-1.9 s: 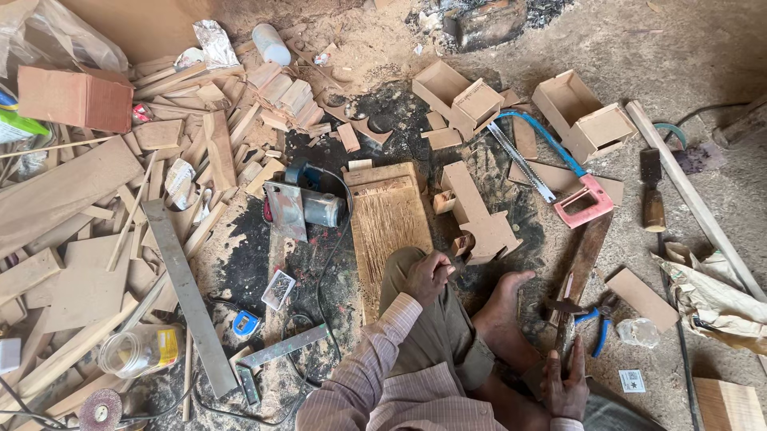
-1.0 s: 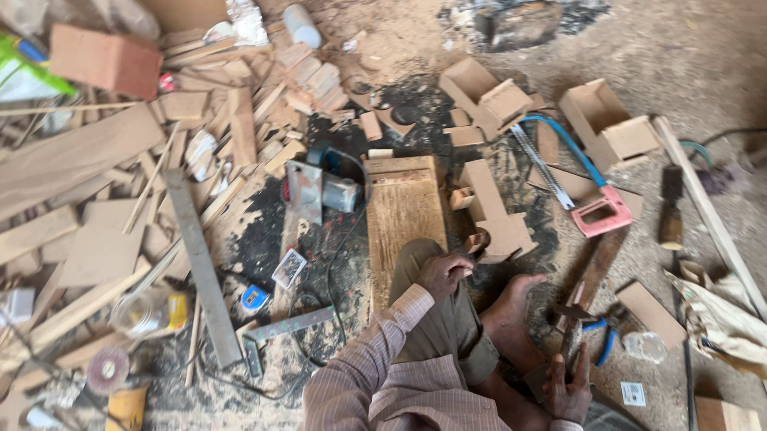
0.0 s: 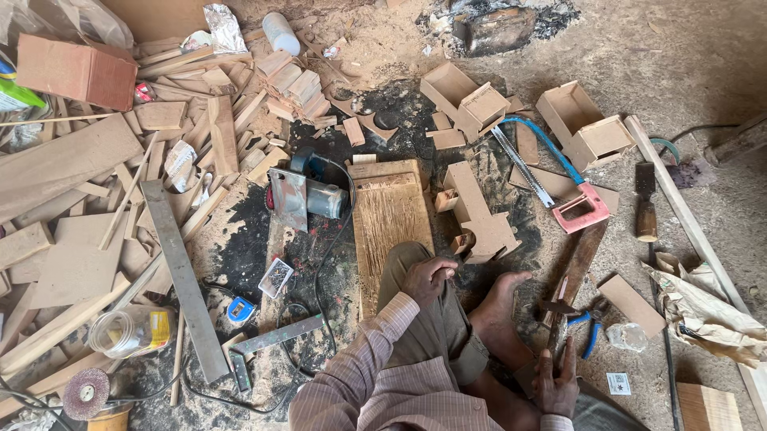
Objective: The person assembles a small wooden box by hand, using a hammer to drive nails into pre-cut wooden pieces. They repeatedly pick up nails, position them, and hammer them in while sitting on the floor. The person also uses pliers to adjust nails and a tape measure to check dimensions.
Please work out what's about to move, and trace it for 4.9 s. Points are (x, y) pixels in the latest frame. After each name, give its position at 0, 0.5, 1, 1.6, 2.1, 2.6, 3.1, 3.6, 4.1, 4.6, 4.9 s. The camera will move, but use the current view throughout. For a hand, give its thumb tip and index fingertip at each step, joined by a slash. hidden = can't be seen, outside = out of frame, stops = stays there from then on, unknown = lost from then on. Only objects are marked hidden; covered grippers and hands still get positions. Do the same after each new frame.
hammer with wooden handle: (557, 324) (560, 324) (583, 320) (585, 320) (579, 318) (572, 319) (561, 326) (551, 345) (545, 352) (542, 359) (539, 358)
left hand: (442, 269)/(452, 265) (398, 268)/(397, 262) (290, 284)/(289, 287) (279, 264)/(281, 256) (288, 254)/(287, 252) (282, 256)/(279, 252) (344, 228)/(346, 224) (467, 244)/(471, 243) (494, 253)/(500, 245) (485, 261)/(489, 250) (483, 262)/(488, 250)
right hand: (543, 352)/(571, 338) (546, 351)/(572, 336) (568, 345)/(594, 329) (573, 343)/(601, 327) (566, 341)/(595, 326) (561, 345)/(588, 329) (545, 353)/(574, 337) (536, 372)/(564, 358) (528, 385)/(560, 373) (524, 393)/(556, 379) (523, 392)/(555, 379)

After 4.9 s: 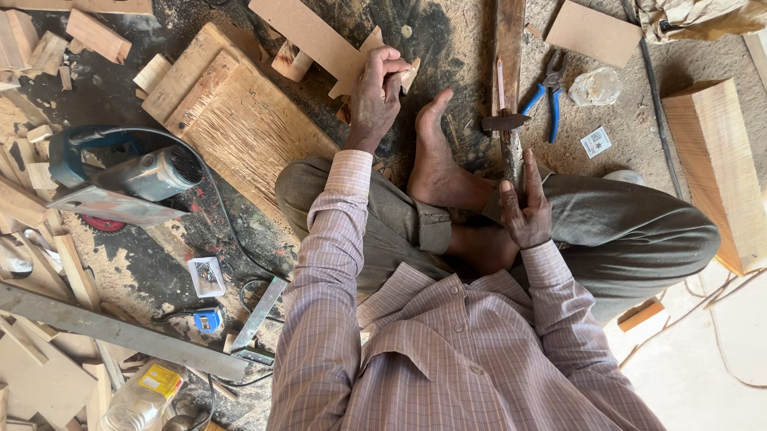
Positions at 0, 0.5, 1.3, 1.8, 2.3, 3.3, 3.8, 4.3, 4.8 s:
hammer with wooden handle: (508, 140) (510, 140) (470, 98) (459, 81) (457, 76) (455, 78) (448, 83) (454, 79) (447, 85)
left hand: (400, 71)/(396, 54) (401, 72)/(396, 55) (418, 73)/(409, 61) (425, 75)/(413, 58) (427, 72)/(415, 55) (423, 69)/(411, 52) (419, 72)/(408, 51) (417, 75)/(401, 40) (423, 81)/(403, 47)
right hand: (504, 184)/(531, 150) (504, 186)/(532, 150) (481, 145)/(499, 104) (475, 126)/(481, 86) (477, 120)/(487, 80) (473, 124)/(480, 84) (467, 128)/(473, 84) (468, 128)/(481, 86) (464, 130)/(469, 89)

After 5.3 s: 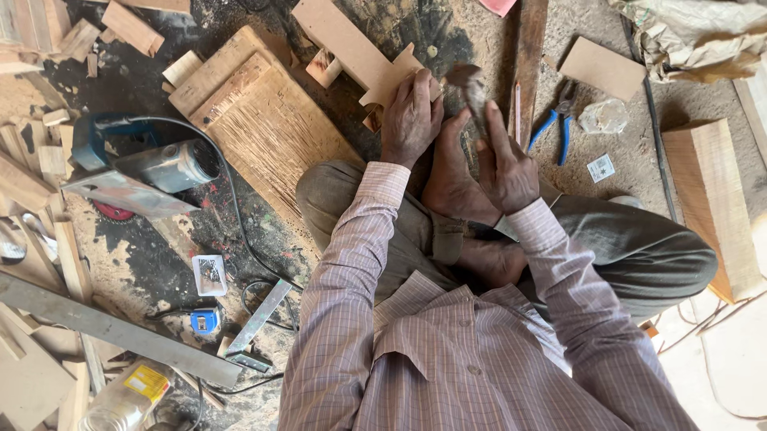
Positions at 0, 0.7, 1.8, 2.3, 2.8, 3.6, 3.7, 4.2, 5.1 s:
hammer with wooden handle: (471, 95) (458, 99) (504, 93) (503, 128) hidden hidden hidden hidden (502, 111)
truck-shaped wooden box assembly: (362, 59) (363, 58) (366, 55) (354, 34) (430, 67) (457, 63) (459, 68) (453, 74) (418, 56)
left hand: (439, 98)/(425, 67) (439, 98)/(424, 66) (441, 100)/(424, 62) (439, 73)/(415, 22) (450, 91)/(389, 36) (437, 170)/(378, 56) (438, 175)/(381, 55) (432, 167)/(375, 68) (411, 112)/(380, 45)
right hand: (480, 141)/(498, 102) (474, 145)/(484, 105) (502, 135)/(527, 97) (512, 135)/(515, 106) (478, 118)/(482, 87) (449, 164)/(512, 62) (450, 170)/(515, 68) (449, 170)/(504, 80) (425, 112)/(424, 44)

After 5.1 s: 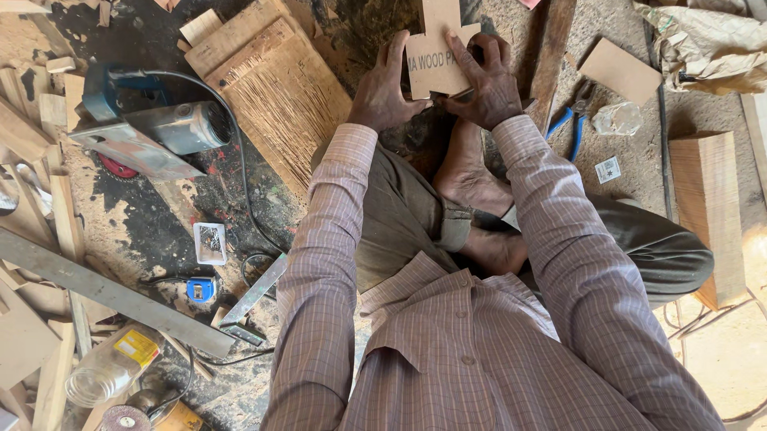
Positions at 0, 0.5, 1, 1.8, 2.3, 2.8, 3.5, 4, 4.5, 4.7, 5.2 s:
truck-shaped wooden box assembly: (439, 46) (432, 61) (432, 62) (433, 58) (434, 58) (437, 57) (436, 53) (444, 26) (436, 3) stops
left hand: (425, 103)/(402, 31) (414, 112)/(394, 40) (419, 113)/(395, 40) (426, 113)/(396, 36) (428, 108)/(398, 36) (431, 109)/(397, 34) (420, 106)/(401, 32) (264, 210)/(250, 201) (213, 210)/(212, 206) (212, 209)/(210, 205) (207, 212)/(205, 211)
right hand: (439, 104)/(448, 34) (425, 122)/(437, 46) (422, 120)/(436, 45) (411, 119)/(436, 38) (426, 122)/(440, 45) (422, 109)/(440, 40) (430, 110)/(442, 38) (451, 89)/(463, 28) (440, 80)/(453, 17) (439, 80)/(449, 13) (434, 82)/(443, 11)

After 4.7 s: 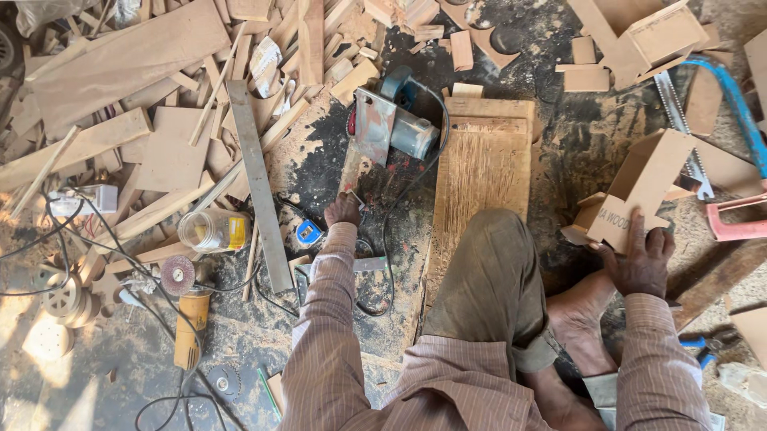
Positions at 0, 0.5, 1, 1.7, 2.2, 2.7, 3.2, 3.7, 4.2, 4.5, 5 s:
truck-shaped wooden box assembly: (633, 194) (630, 192) (630, 205) (615, 213) (614, 215) (613, 217) (606, 220) (595, 223) stops
left hand: (352, 198)/(353, 194) (349, 197)/(346, 195) (344, 204)/(344, 195) (332, 214)/(329, 211) (326, 212)/(325, 207) (469, 214)/(462, 206) (567, 237)/(573, 234) (553, 243)/(562, 230) stops
right hand: (592, 245)/(639, 208) (588, 243)/(636, 203) (588, 247)/(631, 209) (572, 253)/(626, 214) (570, 253)/(625, 214) (568, 252)/(625, 213) (561, 258)/(613, 217) (553, 262)/(605, 222) (551, 260)/(604, 222) stops

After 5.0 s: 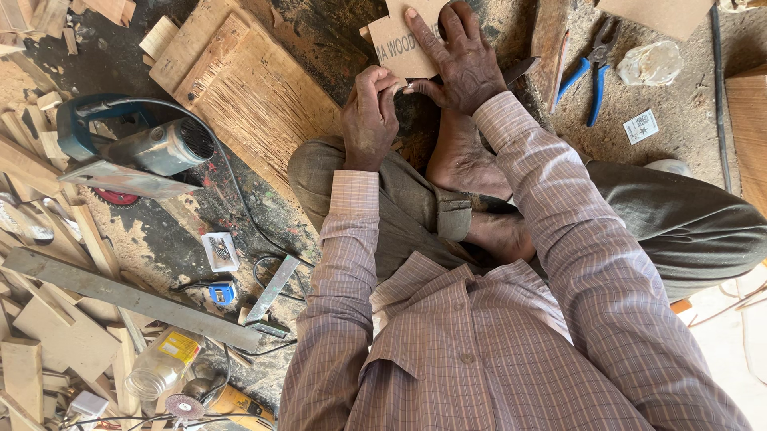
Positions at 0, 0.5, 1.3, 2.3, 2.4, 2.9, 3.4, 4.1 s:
hammer with wooden handle: (519, 71) (519, 71) (526, 76) (430, 91) (423, 96) (425, 93) (425, 96) (473, 41)
truck-shaped wooden box assembly: (407, 30) (412, 25) (419, 17) (426, 13) stops
left hand: (391, 86)/(383, 71) (399, 82)/(386, 68) (406, 74)/(393, 61) (417, 72)/(404, 57) (418, 73)/(404, 57) (419, 69)/(403, 56) (418, 70)/(403, 56) (420, 78)/(412, 36)
right hand: (409, 94)/(410, 14) (415, 94)/(421, 12) (524, 112)/(547, 84) (472, 114)/(466, 74) (474, 114)/(464, 75) (475, 113)/(465, 73) (474, 115)/(465, 74) (468, 80)/(502, 62)

